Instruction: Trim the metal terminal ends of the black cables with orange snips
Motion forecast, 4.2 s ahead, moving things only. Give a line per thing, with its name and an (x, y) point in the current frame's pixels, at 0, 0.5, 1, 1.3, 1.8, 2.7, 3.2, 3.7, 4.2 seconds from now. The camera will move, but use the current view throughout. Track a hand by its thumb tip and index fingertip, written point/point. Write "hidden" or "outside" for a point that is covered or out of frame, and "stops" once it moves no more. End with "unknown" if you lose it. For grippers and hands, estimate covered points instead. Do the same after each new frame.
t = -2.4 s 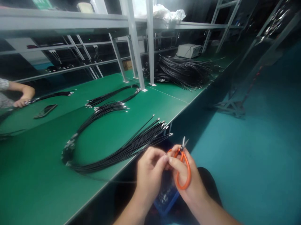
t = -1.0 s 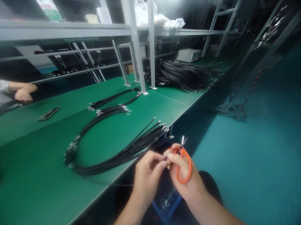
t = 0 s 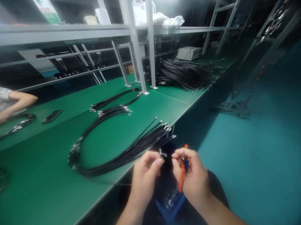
orange-handled snips: (183, 167) (183, 184) (182, 181) (182, 179) (184, 185) (197, 167) (202, 159) (199, 159) (191, 161)
black cable with metal terminal: (118, 184) (118, 178) (120, 177) (122, 178) (119, 178) (117, 182) (117, 182) hidden hidden
black cable with metal terminal: hidden hidden hidden hidden (120, 163) (116, 167) (133, 164) (136, 175) (132, 176)
left hand: (163, 158)/(162, 162) (162, 157)/(162, 158) (166, 159)/(166, 160) (166, 159)/(166, 159) (164, 160)/(165, 162) (147, 157)/(149, 157) (179, 155)/(181, 156) (180, 161)/(184, 163) (179, 158)/(177, 157)
right hand: (173, 162)/(174, 152) (166, 179)/(173, 175) (167, 174)/(173, 171) (169, 171)/(175, 172) (168, 176)/(174, 175) (185, 158)/(190, 156) (189, 152)/(194, 145) (188, 152)/(194, 145) (180, 154)/(184, 148)

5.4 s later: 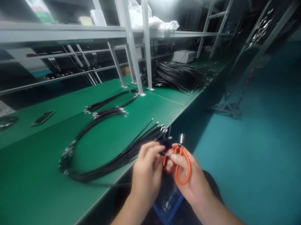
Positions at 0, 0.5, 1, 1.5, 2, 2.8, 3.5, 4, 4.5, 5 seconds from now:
orange-handled snips: (181, 160) (179, 158) (182, 158) (176, 163) (178, 185) (178, 181) (179, 183) (197, 169) (199, 159) (191, 160)
black cable with metal terminal: (117, 184) (116, 184) (115, 186) (115, 184) (113, 178) (115, 178) (116, 177) (116, 181) hidden hidden
black cable with metal terminal: hidden hidden hidden hidden hidden hidden hidden hidden (123, 170) (127, 183)
left hand: (161, 156)/(166, 151) (164, 159)/(167, 161) (165, 160)/(165, 163) (166, 160)/(166, 164) (158, 156)/(159, 156) (163, 159)/(164, 160) (162, 159)/(163, 161) (159, 165)/(162, 164) (170, 153)/(172, 152) (173, 162)/(173, 167)
right hand: (173, 153)/(175, 146) (170, 150)/(173, 144) (171, 150)/(177, 143) (168, 158)/(171, 151) (161, 180)/(165, 174) (164, 169)/(168, 171) (163, 173)/(168, 174) (182, 159)/(186, 156) (186, 149)/(191, 144) (180, 151)/(186, 145)

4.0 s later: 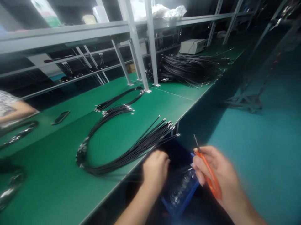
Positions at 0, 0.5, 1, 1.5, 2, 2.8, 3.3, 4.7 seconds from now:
orange-handled snips: (207, 167) (209, 157) (200, 158) (194, 159) (189, 161) (185, 156) (184, 154) (185, 162)
black cable with metal terminal: hidden (131, 165) (134, 179) (131, 178) (124, 182) (120, 181) (121, 182) (118, 183)
left hand: (166, 161)/(169, 161) (178, 150)/(180, 149) (180, 159)/(180, 165) (178, 158)/(179, 161) (174, 153)/(174, 158) (164, 153)/(169, 152) (171, 156)/(171, 162) (164, 150)/(164, 157)
right hand: (190, 157)/(194, 154) (195, 146)/(200, 141) (188, 148)/(195, 142) (183, 152)/(186, 146) (178, 156)/(181, 147) (176, 150)/(178, 143) (171, 146)/(178, 139) (171, 155)/(179, 148)

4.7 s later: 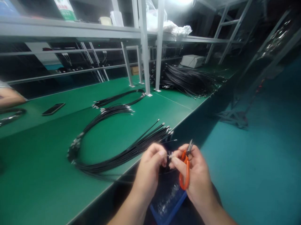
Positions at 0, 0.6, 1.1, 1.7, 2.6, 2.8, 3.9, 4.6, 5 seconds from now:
orange-handled snips: (186, 164) (186, 164) (185, 164) (187, 162) (189, 185) (185, 182) (186, 185) (186, 187) (191, 187)
black cable with metal terminal: (119, 181) (118, 179) (120, 179) (119, 181) (119, 177) (121, 174) (121, 175) (122, 176) (120, 178)
left hand: (166, 152)/(166, 159) (162, 156)/(169, 148) (171, 161)/(170, 164) (171, 161)/(166, 164) (164, 153)/(163, 152) (165, 154)/(165, 154) (168, 157)/(168, 158) (166, 157)/(167, 158) (170, 162)/(172, 163)
right hand: (172, 157)/(180, 151) (173, 155)/(181, 150) (174, 153)/(182, 149) (176, 152)/(183, 146) (173, 180)/(173, 167) (170, 171)/(168, 170) (169, 175)/(171, 175) (169, 179)/(170, 178) (176, 177)/(177, 174)

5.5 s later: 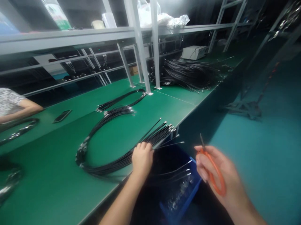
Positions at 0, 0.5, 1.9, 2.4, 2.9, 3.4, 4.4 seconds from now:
orange-handled snips: (212, 166) (209, 162) (191, 165) (192, 164) (190, 160) (187, 159) (189, 163)
black cable with metal terminal: (122, 164) (149, 165) (129, 176) (123, 179) (120, 181) stops
left hand: (150, 150)/(152, 151) (185, 158)/(189, 160) (180, 159)/(178, 163) (175, 156)/(175, 161) (161, 153)/(170, 148) (165, 153)/(170, 154) (170, 158)/(166, 162)
right hand: (198, 154)/(197, 149) (196, 154)/(201, 148) (180, 158)/(184, 150) (181, 157)/(183, 150) (180, 153)/(182, 146) (177, 152)/(181, 145) (177, 154)/(184, 146)

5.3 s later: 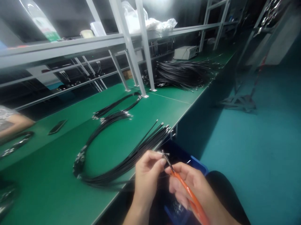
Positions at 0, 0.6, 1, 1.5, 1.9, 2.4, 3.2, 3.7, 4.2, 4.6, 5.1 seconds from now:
orange-handled snips: (185, 186) (186, 184) (187, 189) (187, 192) (201, 169) (204, 161) (194, 164) (190, 167) (190, 165) (189, 162) (187, 162)
black cable with metal terminal: hidden hidden hidden hidden (124, 171) (135, 177) (136, 180) (130, 179) (128, 181) stops
left hand: (165, 159)/(163, 161) (168, 160)/(166, 161) (167, 161)/(167, 163) (167, 159)/(167, 161) (162, 155)/(164, 153) (181, 156)/(184, 158) (178, 163)/(180, 166) (175, 160)/(176, 165) (168, 159)/(171, 157) (171, 162)/(174, 161) (173, 163)/(171, 168)
right hand: (166, 178)/(167, 173) (170, 171)/(172, 175) (168, 176)/(171, 177) (171, 179)/(174, 180) (188, 159)/(187, 156) (190, 155)/(196, 148) (183, 157)/(186, 151) (179, 160)/(182, 153) (179, 157)/(182, 151) (179, 155)/(181, 149) (173, 154)/(180, 148)

